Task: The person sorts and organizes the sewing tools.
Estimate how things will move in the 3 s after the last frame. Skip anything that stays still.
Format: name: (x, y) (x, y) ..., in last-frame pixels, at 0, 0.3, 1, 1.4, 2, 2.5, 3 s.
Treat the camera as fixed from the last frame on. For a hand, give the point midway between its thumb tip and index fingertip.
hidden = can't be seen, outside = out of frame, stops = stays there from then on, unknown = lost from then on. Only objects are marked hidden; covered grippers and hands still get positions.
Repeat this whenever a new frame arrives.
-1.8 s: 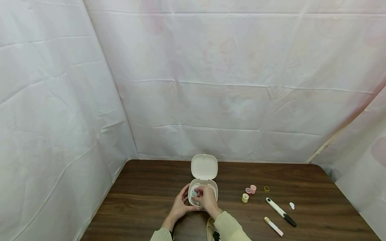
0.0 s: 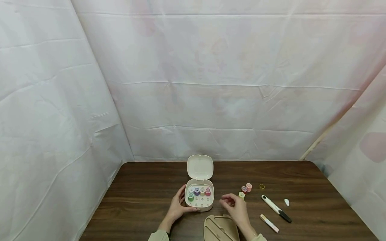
right hand: (221, 202) (229, 202) (240, 200) stops

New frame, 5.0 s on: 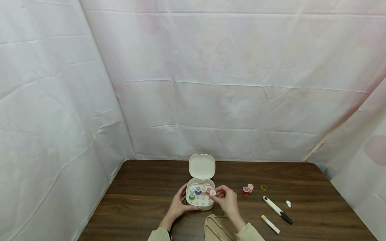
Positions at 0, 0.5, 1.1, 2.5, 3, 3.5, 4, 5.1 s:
yellow thread spool: (213, 193) (205, 191) (199, 192) (197, 194) stops
right hand: (212, 196) (204, 195) (199, 196) (197, 198) (197, 198) (197, 198) (198, 198) (219, 201)

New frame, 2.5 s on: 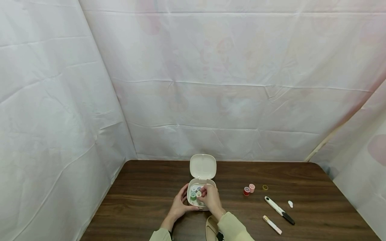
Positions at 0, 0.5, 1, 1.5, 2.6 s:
right hand: (198, 198) (198, 199) (198, 199) (199, 198) (220, 201)

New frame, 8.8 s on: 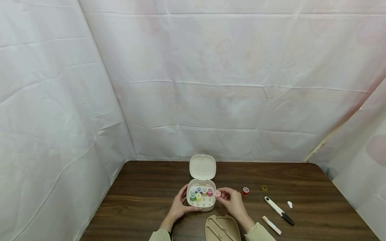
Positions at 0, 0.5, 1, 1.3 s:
light pink thread spool: (218, 193) (209, 192) (206, 193) (206, 193)
right hand: (216, 197) (207, 195) (204, 196) (204, 196)

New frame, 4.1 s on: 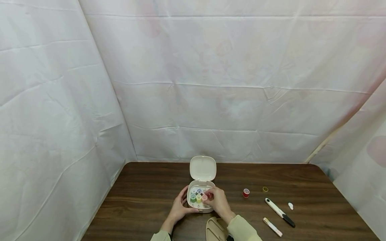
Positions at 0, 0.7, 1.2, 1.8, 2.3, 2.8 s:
right hand: (203, 200) (204, 200) (209, 200) (223, 199) (235, 196) (244, 195)

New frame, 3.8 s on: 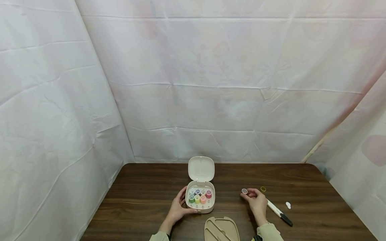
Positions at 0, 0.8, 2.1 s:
red thread spool: (244, 192) (243, 193) (231, 200)
right hand: (245, 195) (243, 196) (231, 202)

